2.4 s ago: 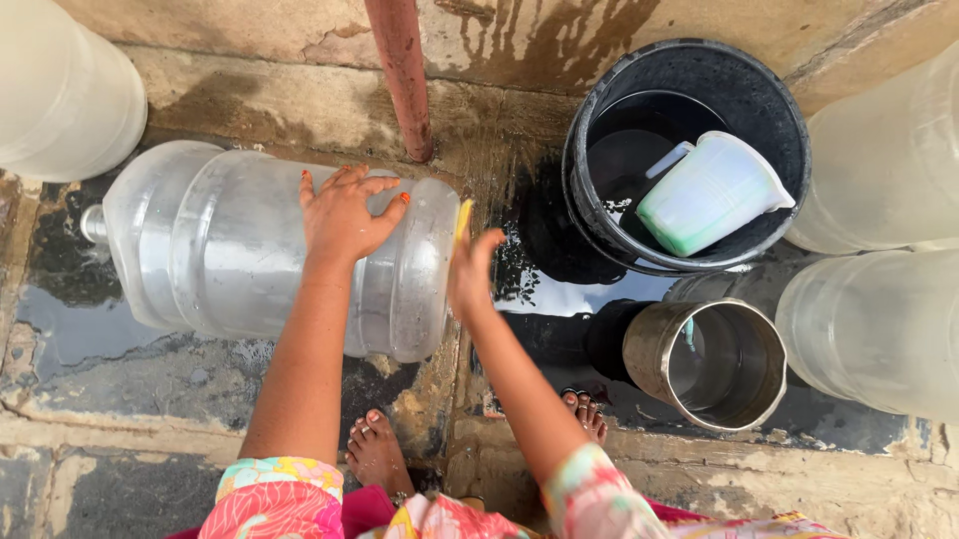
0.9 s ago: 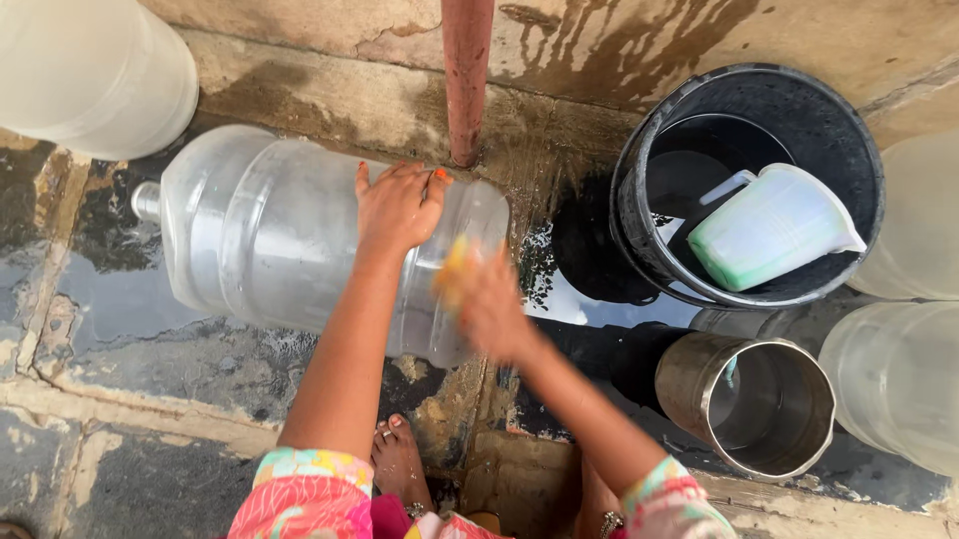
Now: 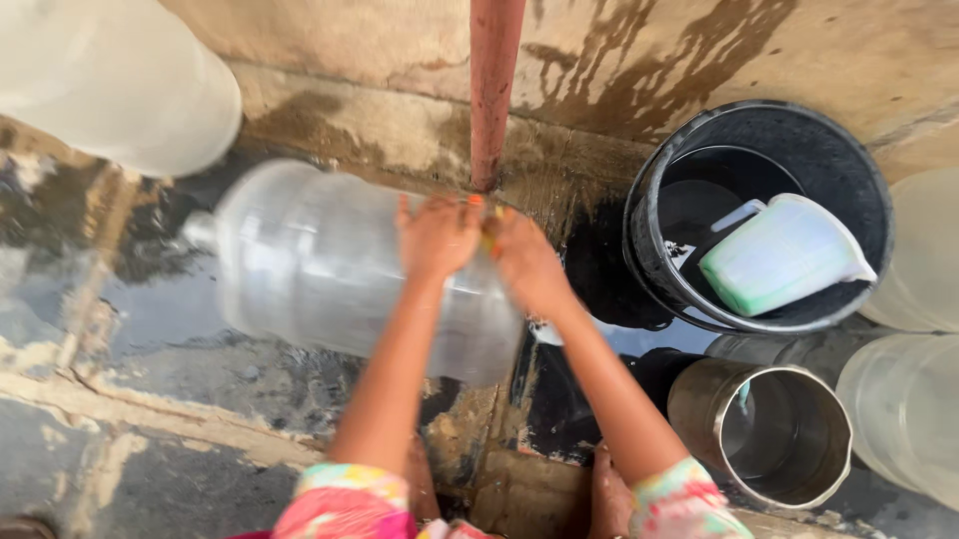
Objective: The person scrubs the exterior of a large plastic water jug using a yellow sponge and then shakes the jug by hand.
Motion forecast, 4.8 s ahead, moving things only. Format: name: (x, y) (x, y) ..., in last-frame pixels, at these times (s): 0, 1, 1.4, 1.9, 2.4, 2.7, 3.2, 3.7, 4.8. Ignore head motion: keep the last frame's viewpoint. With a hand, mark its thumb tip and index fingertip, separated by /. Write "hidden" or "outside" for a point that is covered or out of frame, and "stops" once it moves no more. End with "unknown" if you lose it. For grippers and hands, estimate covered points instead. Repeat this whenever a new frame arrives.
large clear plastic water jug: (367, 274) (414, 318) (392, 327) (410, 310) (398, 294) (393, 315) (397, 313) (398, 317) (406, 300)
yellow sponge: (491, 232) (373, 233) (465, 244) (365, 339) (573, 246) (555, 222) (410, 287) (384, 326) hidden
left hand: (471, 201)/(462, 211) (266, 287)/(275, 275) (256, 278)/(275, 266) (285, 257)/(283, 251) (271, 337)/(253, 335) (276, 320)/(264, 295) (276, 308)/(279, 289) (275, 307)/(285, 287) (282, 317)/(256, 292)
right hand: (497, 262)/(495, 242) (340, 257)/(352, 243) (427, 293)/(445, 250) (371, 400)/(378, 335) (527, 243)/(568, 238) (510, 235)/(570, 215) (400, 335)/(404, 292) (376, 377)/(382, 319) (561, 280)/(589, 258)

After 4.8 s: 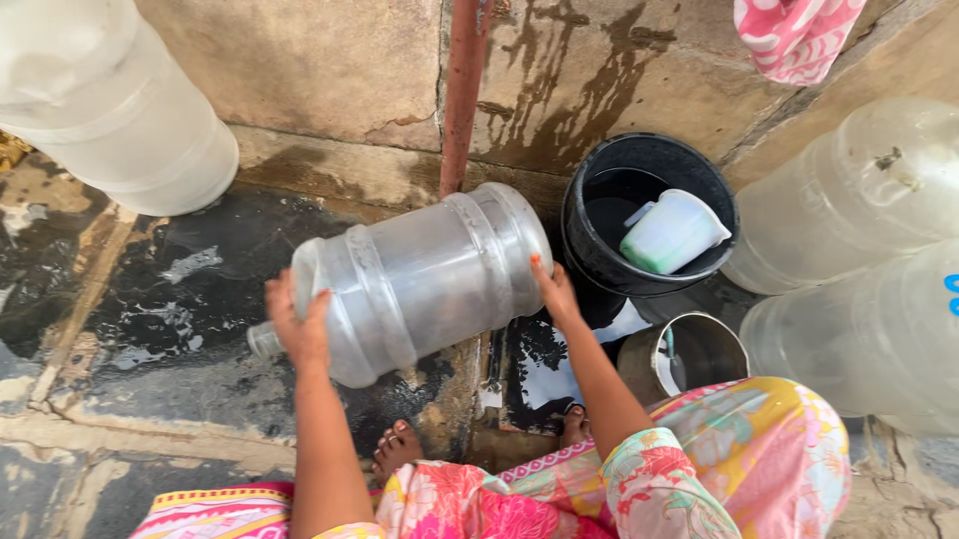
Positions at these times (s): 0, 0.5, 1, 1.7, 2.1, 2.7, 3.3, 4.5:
yellow sponge: hidden (548, 240) (482, 242) (460, 224) (343, 236) (458, 222) (539, 255) (463, 266)
left hand: (322, 293)/(295, 279) (331, 292)/(281, 303) (326, 288)/(275, 287) (329, 284)/(282, 282) (326, 286)/(284, 284) (317, 282)/(282, 280) (310, 282)/(282, 270) (332, 289)/(279, 295)
right hand: (532, 260)/(549, 248) (524, 244)/(549, 230) (496, 262)/(490, 256) (429, 251)/(458, 208) (333, 229)/(353, 243) (422, 265)/(453, 229) (516, 276)/(550, 247) (463, 292)/(463, 282)

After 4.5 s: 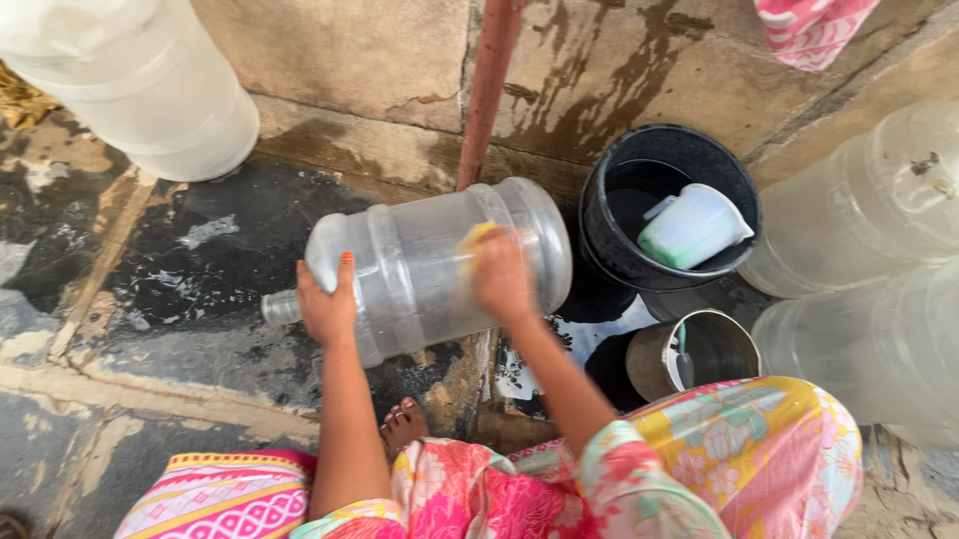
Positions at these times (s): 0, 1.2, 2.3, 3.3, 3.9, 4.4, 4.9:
yellow sponge: (479, 240) (318, 242) (426, 278) (443, 241) (494, 236) (480, 190) (451, 286)
left hand: (349, 256)/(296, 260) (268, 293)/(310, 262) (334, 265)/(309, 268) (352, 262)/(297, 272) (354, 257)/(299, 268) (352, 260)/(300, 257) (349, 252)/(304, 254)
right hand: (478, 265)/(479, 256) (330, 279)/(319, 258) (416, 333)/(424, 285) (422, 301)/(448, 258) (467, 284)/(484, 251) (411, 191)/(446, 194) (439, 331)/(435, 292)

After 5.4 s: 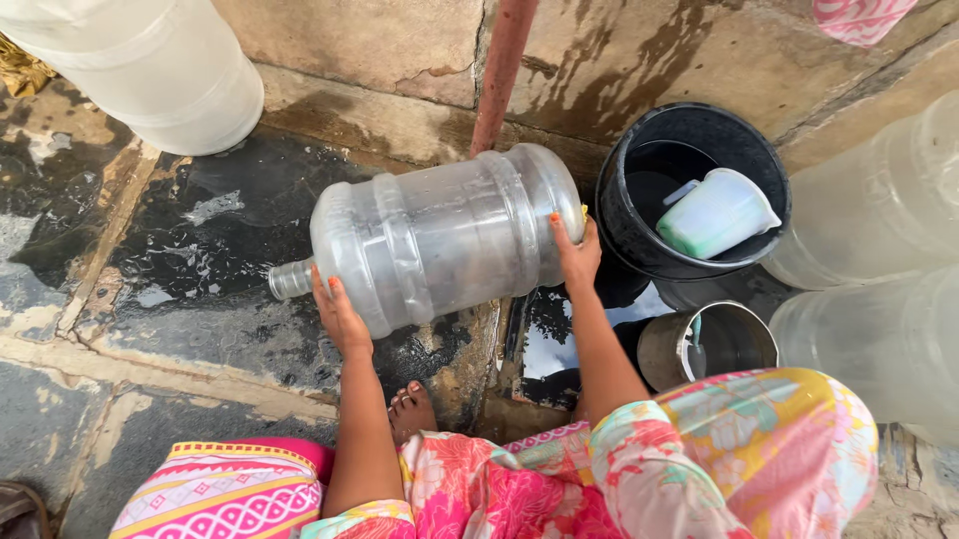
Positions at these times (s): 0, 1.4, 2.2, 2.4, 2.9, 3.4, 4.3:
large clear plastic water jug: (442, 240) (449, 256) (456, 250) (456, 251) (453, 250) (452, 270) (459, 260)
yellow sponge: (581, 216) (435, 251) (405, 198) (384, 191) (595, 205) (581, 207) (439, 294)
left hand: (331, 271)/(310, 262) (357, 235)/(315, 231) (355, 233)/(323, 226) (348, 232)/(321, 227) (335, 239)/(310, 229) (360, 253)/(315, 240) (365, 239)/(325, 227)
right hand: (551, 219)/(582, 211) (416, 320)/(419, 260) (387, 242)/(388, 206) (366, 214)/(370, 196) (551, 248)/(588, 215) (567, 208)/(581, 203) (430, 352)/(451, 291)

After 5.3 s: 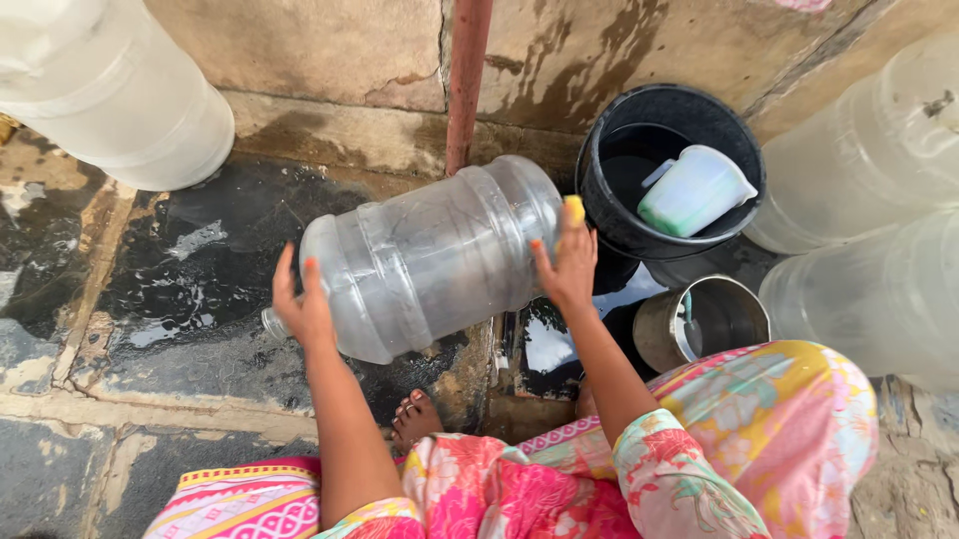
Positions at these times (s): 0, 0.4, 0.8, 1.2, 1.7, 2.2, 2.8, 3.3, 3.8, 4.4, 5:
large clear plastic water jug: (430, 258) (430, 271) (428, 276) (424, 268) (421, 268) (429, 261) (448, 286) (429, 181) (473, 261) (443, 264) (435, 261)
yellow sponge: (574, 211) (577, 227) (464, 248) (477, 209) (488, 231) (508, 252) (562, 316) (607, 371) stops
left hand: (317, 266)/(297, 255) (323, 283)/(293, 294) (334, 264)/(285, 279) (337, 257)/(287, 269) (332, 245)/(290, 251) (332, 238)/(293, 242) (292, 310)/(292, 332) outside (248, 266)/(192, 207) (290, 239)/(239, 194) (257, 273)/(205, 213)
right hand: (532, 246)/(564, 210) (561, 220)/(582, 208) (445, 298)/(454, 248) (449, 244)/(469, 214) (462, 263)/(489, 209) (479, 296)/(495, 245) (597, 208)/(575, 224) (814, 154)/(703, 128) (680, 239)/(659, 232) (689, 252)/(656, 235) (690, 247)/(658, 228)

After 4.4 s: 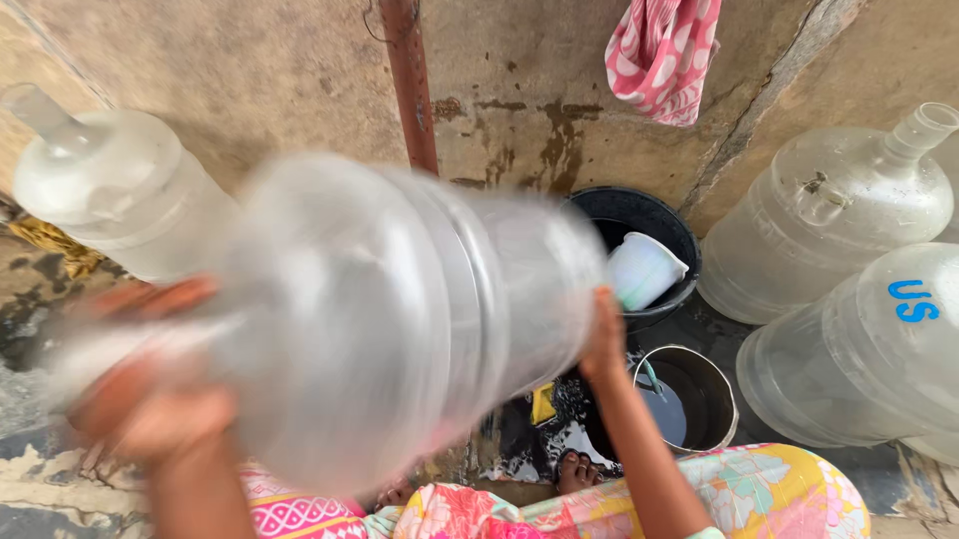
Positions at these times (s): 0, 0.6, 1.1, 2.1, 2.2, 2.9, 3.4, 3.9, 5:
large clear plastic water jug: (382, 314) (376, 313) (375, 314) (380, 323) (394, 337) (368, 306) (398, 324) (403, 326) (417, 310)
left hand: (254, 292)/(224, 265) (223, 307)/(195, 271) (213, 308)/(188, 263) (257, 296)/(239, 267) (238, 305)/(220, 272) (195, 301)/(164, 250) (269, 251)/(246, 226) (283, 292)/(267, 258) (300, 245)/(255, 219)
right hand: (602, 298)/(585, 289) (614, 296)/(593, 284) (594, 302)/(547, 308) (563, 324)/(553, 316) (554, 324)/(543, 318) (604, 297)/(543, 307) (557, 308)/(532, 314) (559, 326)/(545, 317) (570, 309)/(552, 309)

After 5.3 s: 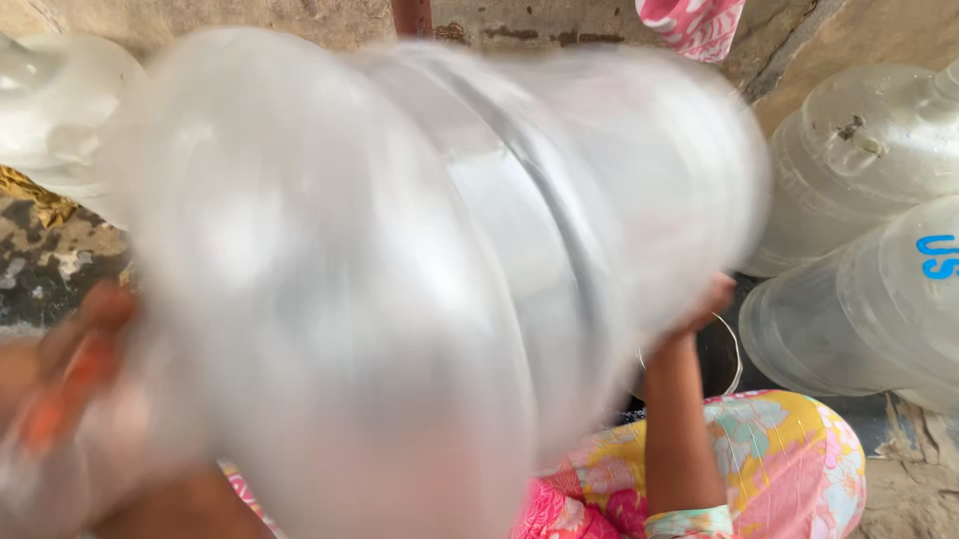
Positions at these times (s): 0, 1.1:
left hand: (160, 273)/(110, 216) (120, 222)/(157, 212)
right hand: (656, 246)/(643, 226) (603, 213)/(602, 230)

